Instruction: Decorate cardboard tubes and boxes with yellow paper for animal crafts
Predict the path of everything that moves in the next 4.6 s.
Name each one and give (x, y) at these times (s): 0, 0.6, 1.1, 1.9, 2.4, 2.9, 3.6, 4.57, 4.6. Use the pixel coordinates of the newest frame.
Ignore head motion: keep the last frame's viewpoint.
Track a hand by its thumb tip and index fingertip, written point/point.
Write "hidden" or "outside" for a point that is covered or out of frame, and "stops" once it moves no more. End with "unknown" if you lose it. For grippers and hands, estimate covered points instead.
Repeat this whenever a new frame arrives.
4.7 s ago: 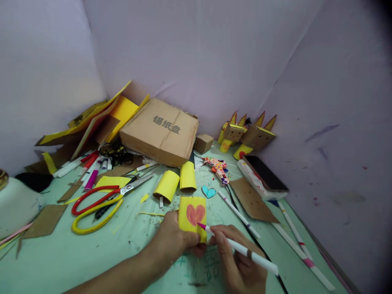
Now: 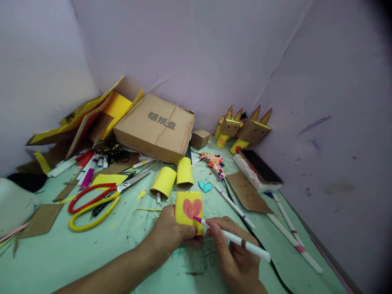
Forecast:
white marker with pink tip: (232, 238) (232, 238) (231, 239) (235, 239) (254, 241) (245, 237) stops
right hand: (215, 227)/(203, 230) (215, 227)/(204, 224) (213, 231)/(203, 227) (217, 228)/(206, 224) (232, 225)/(223, 221) (225, 224)/(217, 219) stops

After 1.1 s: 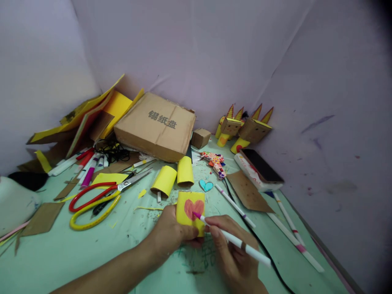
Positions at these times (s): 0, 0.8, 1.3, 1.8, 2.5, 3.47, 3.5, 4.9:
white marker with pink tip: (232, 238) (236, 238) (255, 240) (246, 236) stops
left hand: (207, 233)/(203, 226) (203, 235)/(201, 225) (203, 233)/(203, 221) (203, 232)/(204, 216) (204, 233)/(205, 220) (204, 233)/(205, 222) (204, 233)/(206, 221) (202, 238)/(206, 232)
right hand: (213, 230)/(204, 226) (218, 228)/(207, 223) (233, 224)/(224, 220) (225, 223)/(218, 218) stops

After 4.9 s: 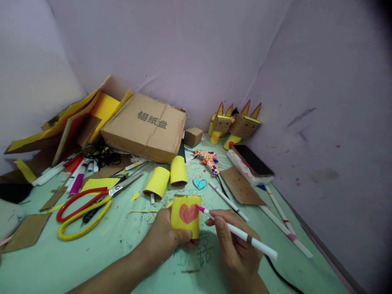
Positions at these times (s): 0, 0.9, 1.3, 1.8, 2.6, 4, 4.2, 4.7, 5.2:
left hand: (195, 237)/(198, 231) (194, 237)/(197, 227) (195, 236)/(198, 227) (194, 238)/(197, 227) (195, 238)/(197, 227) (195, 236)/(199, 220) (196, 238)/(200, 225) stops

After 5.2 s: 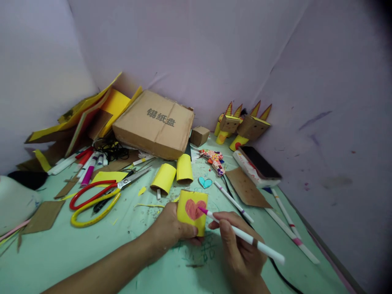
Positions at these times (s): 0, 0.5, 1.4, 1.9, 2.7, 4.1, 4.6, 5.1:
white marker with pink tip: (241, 234) (235, 234) (227, 238) (229, 239) (231, 237) stops
right hand: (220, 223)/(211, 216) (219, 222)/(207, 220) (210, 231)/(201, 223) (210, 233)/(201, 226) (213, 228)/(205, 219) (209, 231)/(199, 222) (211, 229)/(202, 219) (212, 228)/(203, 220)

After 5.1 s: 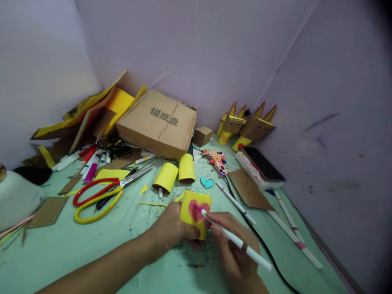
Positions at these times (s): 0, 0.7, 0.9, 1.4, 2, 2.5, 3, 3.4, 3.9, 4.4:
yellow cardboard tube with pink heart: (196, 213) (195, 213) (195, 213) (195, 214) (195, 213) (192, 211) (190, 201) (191, 206) (187, 213) (194, 216)
white marker with pink tip: (232, 237) (239, 237) (241, 237) (244, 236) (246, 235) (260, 229) (251, 186) (223, 184) (221, 207) (223, 214)
left hand: (207, 238)/(207, 223) (204, 237)/(207, 227) (204, 237)/(207, 225) (204, 238)/(206, 224) (203, 237)/(205, 224) (202, 232)/(203, 222) (189, 220)/(201, 203) (185, 191)/(203, 204) (191, 211)/(197, 204) (202, 253)/(207, 214)
right hand: (214, 229)/(206, 220) (221, 227)/(210, 221) (222, 225)/(212, 219) (224, 223)/(214, 219) (225, 222)/(217, 217) (244, 215)/(237, 203) (232, 179)/(227, 168) (206, 179)/(202, 172) (202, 202)/(203, 198) (204, 202)/(205, 204)

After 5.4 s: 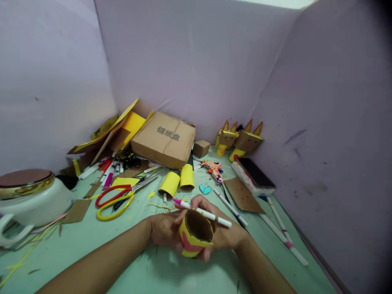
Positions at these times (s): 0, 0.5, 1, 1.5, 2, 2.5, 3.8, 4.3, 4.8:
yellow cardboard tube with pink heart: (195, 234) (199, 213) (196, 214) (201, 217) (201, 219) (194, 205) (196, 208) stops
white marker with pink tip: (203, 213) (218, 214) (220, 214) (212, 208) (215, 199) (233, 203) (230, 202) (236, 208) (245, 217)
left hand: (185, 251)/(205, 230) (199, 215)/(199, 207) (195, 212)/(192, 210) (200, 229)/(204, 201) (203, 240)/(203, 215) (202, 222)/(200, 205) (199, 213)/(203, 213) (201, 214)/(203, 209) (202, 221)/(203, 212)
right hand: (209, 265)/(196, 212) (195, 218)/(205, 208) (201, 215)/(207, 205) (195, 217)/(205, 190) (204, 206)/(206, 188) (227, 192)/(220, 189) (223, 199)/(220, 190) unknown

